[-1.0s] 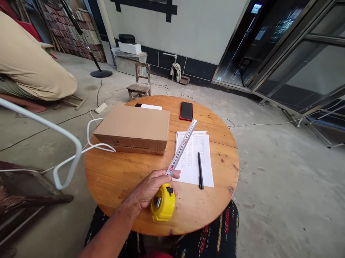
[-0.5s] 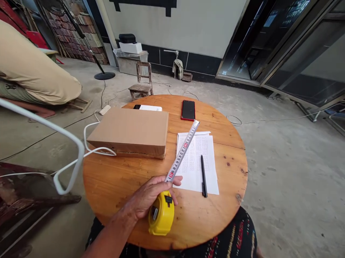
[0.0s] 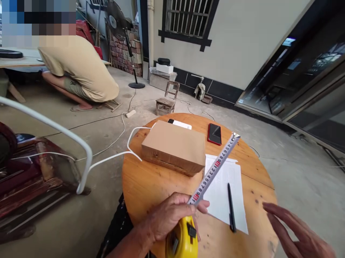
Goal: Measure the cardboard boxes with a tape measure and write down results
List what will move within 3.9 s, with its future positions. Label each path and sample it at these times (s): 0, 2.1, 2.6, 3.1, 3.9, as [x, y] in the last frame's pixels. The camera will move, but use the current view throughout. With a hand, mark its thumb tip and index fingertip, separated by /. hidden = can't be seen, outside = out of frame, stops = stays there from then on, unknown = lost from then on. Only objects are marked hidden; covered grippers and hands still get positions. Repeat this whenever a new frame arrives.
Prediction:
yellow tape measure: [182, 241] hidden hidden [131, 230] [137, 221]
brown cardboard box: [174, 147] [175, 153] [168, 153] [176, 147] [176, 147]
right hand: [271, 220]/[265, 210] [176, 140]/[182, 135] [175, 163]/[176, 140] [181, 143]/[177, 131] [179, 133]/[178, 130]

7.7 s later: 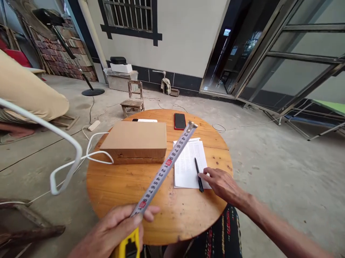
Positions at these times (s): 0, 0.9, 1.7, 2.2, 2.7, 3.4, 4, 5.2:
yellow tape measure: [128, 247] [174, 202] stops
black pen: [198, 175] [222, 172] [208, 175] [206, 175] [206, 176] [208, 175] stops
left hand: [151, 210]/[157, 213] [182, 177]/[186, 182] stops
right hand: [210, 178]/[201, 178] [219, 170]/[211, 170] [194, 171]/[191, 174] [192, 171]/[190, 175] [192, 173]/[189, 175] [194, 172]/[191, 173] stops

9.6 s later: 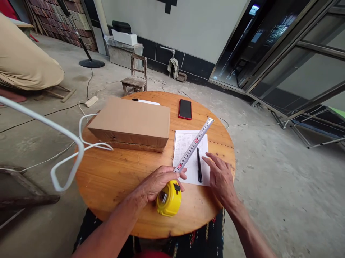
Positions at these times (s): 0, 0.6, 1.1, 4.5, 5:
yellow tape measure: [169, 199] [165, 196] [139, 221] hidden hidden
brown cardboard box: [132, 123] [132, 123] [132, 123] [123, 147] [125, 147]
left hand: [184, 174]/[186, 179] [179, 172]/[184, 175] [154, 182]/[161, 185] unknown
right hand: [213, 170]/[201, 159] [217, 195]/[209, 184] [208, 193]/[200, 184] [139, 175]/[143, 128] [141, 180]/[143, 126]

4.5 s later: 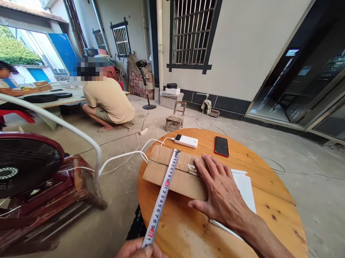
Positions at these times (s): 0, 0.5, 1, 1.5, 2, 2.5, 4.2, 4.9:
yellow tape measure: hidden hidden [81, 242] [99, 192] [107, 174] [114, 165] [135, 256] [133, 252]
brown cardboard box: [177, 173] [178, 173] [174, 176] [175, 177] [173, 177] [175, 177] [182, 173] [184, 162]
right hand: [189, 199]/[194, 162] [191, 204]/[195, 160] [204, 209]/[205, 159] [202, 213]/[201, 163] [198, 218]/[200, 166] [198, 209]/[199, 166] [209, 158]/[202, 158] unknown

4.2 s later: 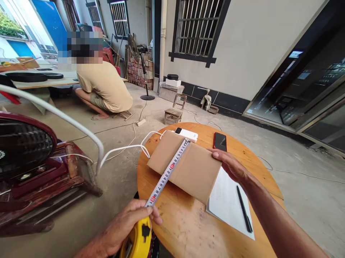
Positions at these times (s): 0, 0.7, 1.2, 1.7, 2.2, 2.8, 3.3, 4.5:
yellow tape measure: [137, 240] [136, 237] [130, 235] [134, 234] [159, 242] [217, 231] [215, 226] [219, 231]
brown cardboard box: [184, 166] [186, 155] [188, 150] [188, 140] stops
black pen: [244, 209] [244, 209] [244, 209] [244, 209] [244, 209] [250, 214] [289, 229] [261, 219]
left hand: [155, 206]/[158, 214] [153, 205]/[157, 218] [143, 208]/[149, 222] [147, 210]/[151, 225] [175, 216]/[177, 226] [228, 206]/[229, 211] [225, 203]/[226, 210] [230, 210]/[235, 218]

